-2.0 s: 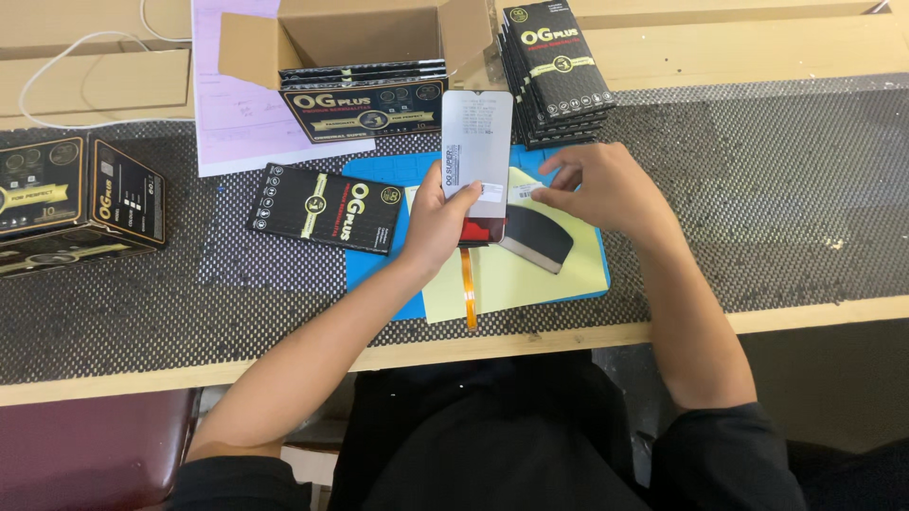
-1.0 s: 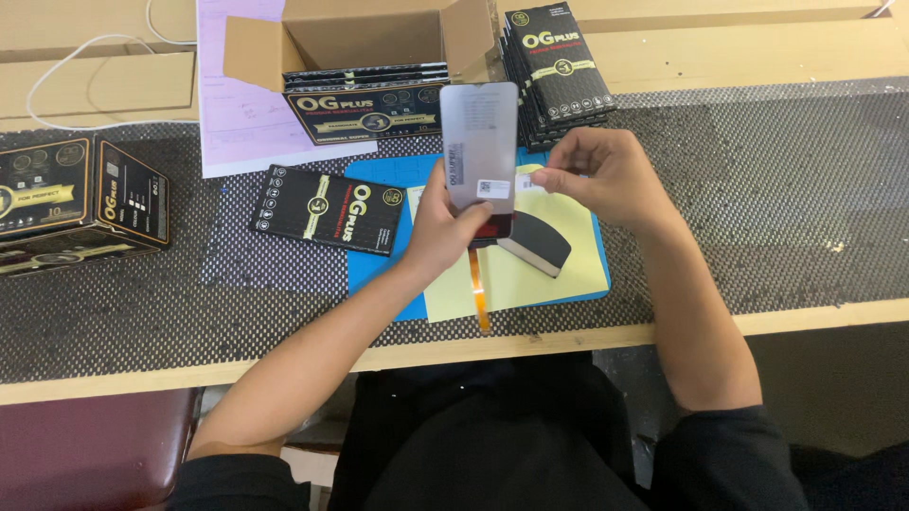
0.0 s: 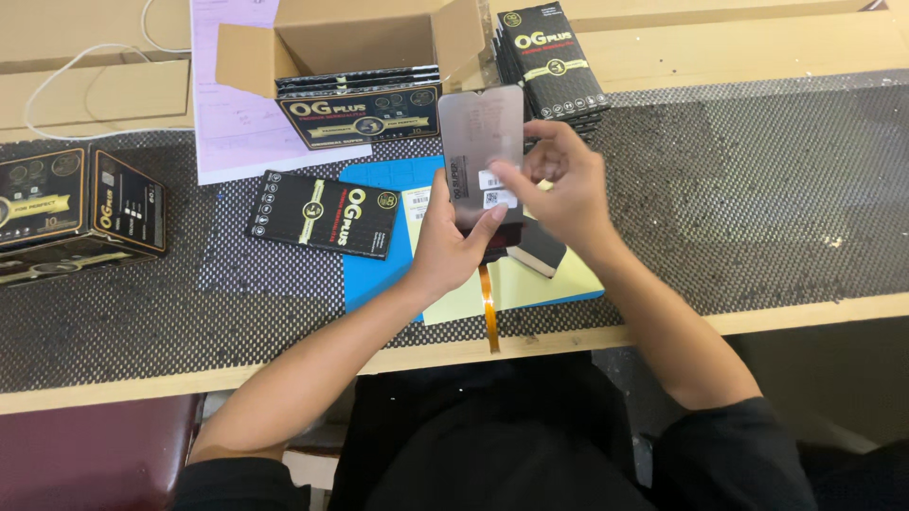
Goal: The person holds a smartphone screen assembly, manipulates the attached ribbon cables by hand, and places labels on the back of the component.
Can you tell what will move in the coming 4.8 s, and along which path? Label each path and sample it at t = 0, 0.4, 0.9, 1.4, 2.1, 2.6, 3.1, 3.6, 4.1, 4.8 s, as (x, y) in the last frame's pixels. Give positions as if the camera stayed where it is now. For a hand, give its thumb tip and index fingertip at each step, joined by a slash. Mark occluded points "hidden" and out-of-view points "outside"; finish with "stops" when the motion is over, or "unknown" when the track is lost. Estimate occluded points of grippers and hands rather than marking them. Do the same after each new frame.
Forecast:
phone screen assembly with orange ribbon cable: (483, 166) (502, 165) (530, 140) (563, 99) (553, 98) (495, 123) hidden hidden hidden hidden
black OG Plus sleeve: (322, 213) (322, 213) (333, 215) (392, 179) (431, 175) (428, 177) (447, 190) (354, 43) (350, 81) hidden
small white barcode label: (491, 179) (503, 179) (538, 142) (565, 109) (557, 116) hidden hidden hidden hidden hidden
black OG Plus sleeve: (552, 61) (552, 61) (552, 61) (552, 61) (552, 61) (552, 61) (552, 61) (552, 61) (552, 61) (555, 84)
left hand: (496, 200)/(480, 168) (491, 208)/(484, 156) (367, 261)/(359, 172) (437, 192)/(411, 149) (488, 204)/(433, 108) (484, 200)/(431, 114) (436, 158)/(439, 130) (349, 50)/(355, 21) (439, 124)/(424, 110) (452, 182)/(448, 172)
right hand: (495, 169)/(521, 132) (512, 179)/(503, 167) (549, 145)/(597, 61) (575, 111)/(647, 69) (582, 112)/(654, 69) (517, 157)/(532, 115) (508, 165)/(511, 145) (539, 140)/(518, 129) (507, 165)/(509, 148) (566, 146)/(540, 108)

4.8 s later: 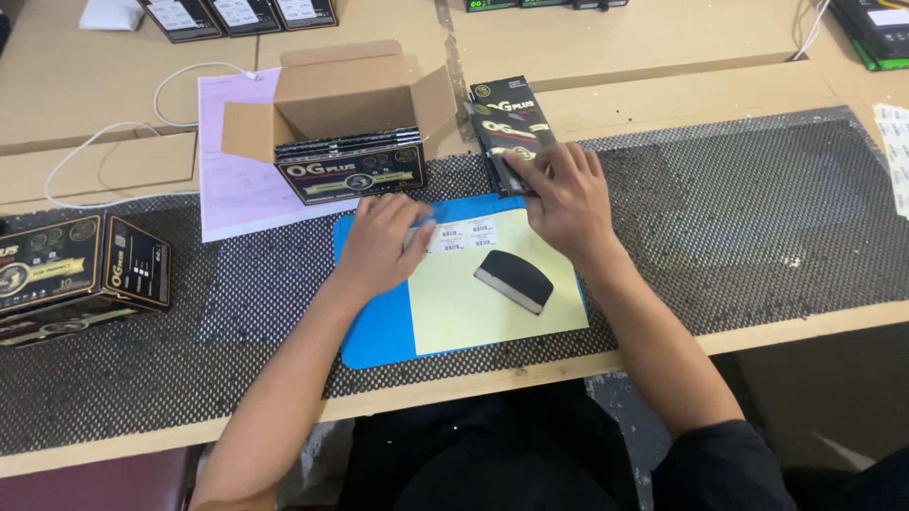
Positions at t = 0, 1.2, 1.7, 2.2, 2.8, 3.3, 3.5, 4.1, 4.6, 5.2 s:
black OG Plus sleeve: (517, 139) (444, 233) (418, 227) (370, 230) (362, 227) stops
phone screen assembly with orange ribbon cable: hidden hidden hidden (541, 178) (431, 178) (469, 141) (461, 160) (461, 169) (456, 166) (460, 173)
left hand: (435, 226)/(432, 218) (475, 295)/(436, 182) (428, 257)/(453, 197) (410, 271)/(406, 198) (407, 208)/(408, 178) (471, 254)/(466, 236) (463, 245)/(472, 244) (466, 246)/(485, 247) (480, 257)/(465, 229) (435, 247)/(469, 243)
right hand: (536, 189)/(509, 158) (479, 217)/(483, 201) (470, 233)/(458, 226) (591, 132)/(567, 133) (460, 249)/(452, 247) (488, 215)/(477, 218) (487, 211)/(476, 223) (487, 226)/(475, 235) (472, 239)/(469, 249) (488, 232)/(479, 243)

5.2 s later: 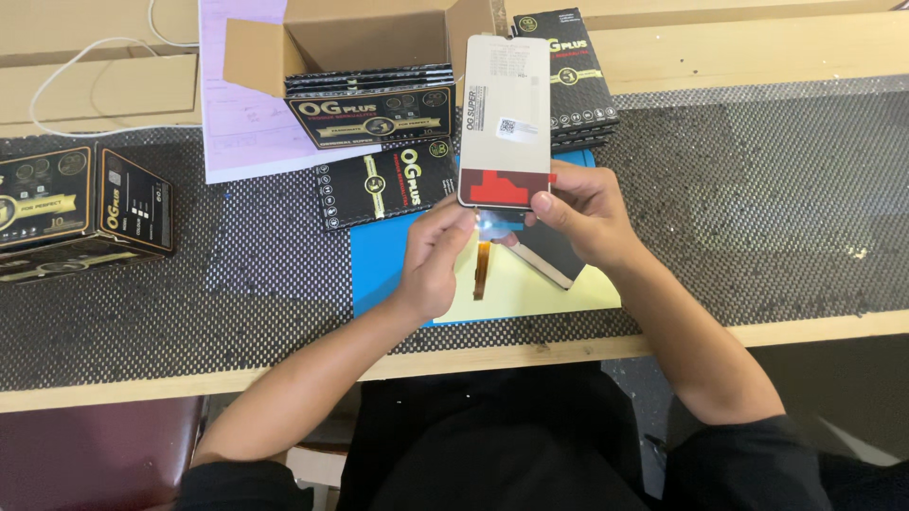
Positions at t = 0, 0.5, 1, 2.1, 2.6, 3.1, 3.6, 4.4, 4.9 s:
phone screen assembly with orange ribbon cable: (506, 125) (495, 99) (524, 182) (516, 173) (564, 120) (595, 93) (592, 85) (562, 124) (498, 230)
left hand: (470, 213)/(509, 210) (484, 207)/(494, 209) (535, 291)/(544, 283) (522, 276)/(530, 249) (530, 256)/(548, 264) (545, 284)/(552, 234) (555, 329)/(558, 310) (552, 337)/(536, 313) (507, 275)/(505, 274)
right hand: (530, 198)/(518, 209) (522, 207)/(571, 118) (553, 256)/(535, 228) (531, 256)/(522, 223) (552, 191)/(555, 164) (596, 147)/(591, 126) (598, 144)/(594, 117) (571, 159)/(558, 141) (525, 260)/(495, 249)

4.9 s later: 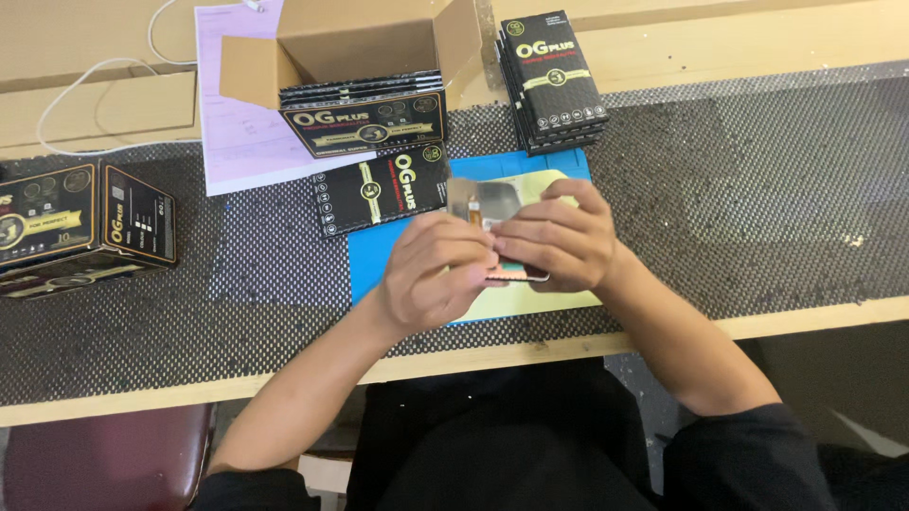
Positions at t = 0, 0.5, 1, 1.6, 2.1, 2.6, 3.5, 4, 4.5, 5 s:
phone screen assembly with orange ribbon cable: (490, 230) (491, 261) (488, 237) (537, 158) (506, 179) (490, 169) (478, 154) (506, 153) (507, 159) (491, 159)
left hand: (501, 273)/(498, 273) (498, 281)/(494, 264) (486, 245)/(489, 228) (504, 228)/(506, 207) (441, 180)/(440, 182) (411, 163)/(417, 166) (399, 159)/(340, 112) (381, 170)/(404, 153) (382, 176)/(402, 160) (385, 148)/(401, 156)
right hand: (517, 259)/(489, 249) (500, 249)/(494, 248) (496, 247)/(498, 232) (579, 123)/(578, 117) (552, 168)/(558, 166) (560, 149)/(551, 155) (571, 154)/(593, 111) (580, 152)/(589, 130) (590, 163)/(595, 141) (561, 155)/(558, 125)

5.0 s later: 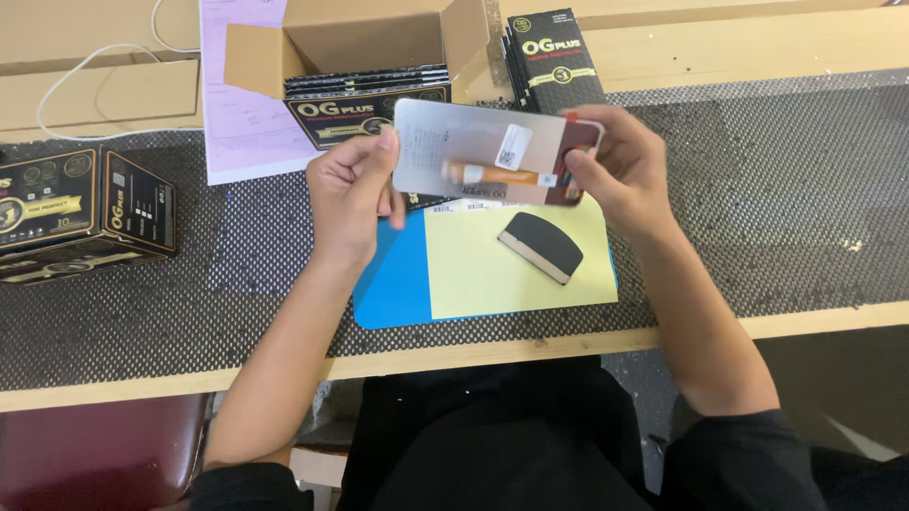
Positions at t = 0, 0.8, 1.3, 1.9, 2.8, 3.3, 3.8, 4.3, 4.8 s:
phone screen assembly with orange ribbon cable: (496, 153) (474, 154) (527, 111) (527, 110) (520, 112) (553, 99) (618, 73) (591, 85) (522, 123)
left hand: (390, 139)/(406, 149) (468, 185)/(469, 137) (518, 229)/(521, 225) (496, 224)/(526, 235) (515, 226)/(512, 209) (512, 224)/(532, 213) (532, 256)/(532, 212) (536, 305)/(544, 299) (542, 374)/(548, 349)
right hand: (566, 151)/(564, 122) (504, 199)/(481, 183) (540, 164)/(529, 165) (542, 157)/(530, 151) (526, 154)/(514, 154) (565, 136)/(554, 134) (632, 99)/(612, 85) (605, 115)/(584, 109) (546, 158)/(526, 160)

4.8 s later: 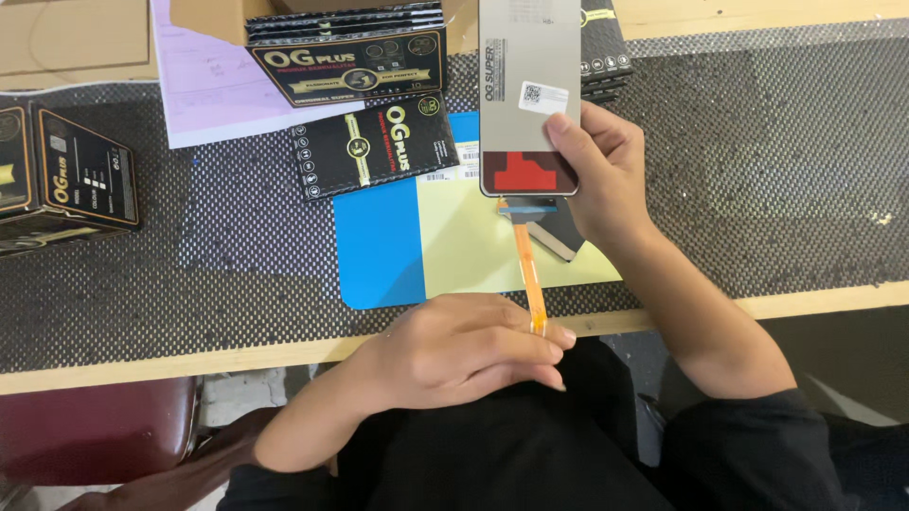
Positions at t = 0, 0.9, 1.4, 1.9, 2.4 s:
phone screen assembly with orange ribbon cable: (530, 78) (528, 101) (532, 117) (513, 117) (503, 123)
left hand: (548, 376)/(556, 353) (592, 435)/(590, 390) (573, 428)/(600, 418) (601, 420)/(576, 372) (581, 352)/(567, 305)
right hand: (555, 119)/(531, 121) (562, 140)/(559, 172) (570, 151)/(575, 189) (547, 154)/(540, 176) (527, 156)/(508, 152)

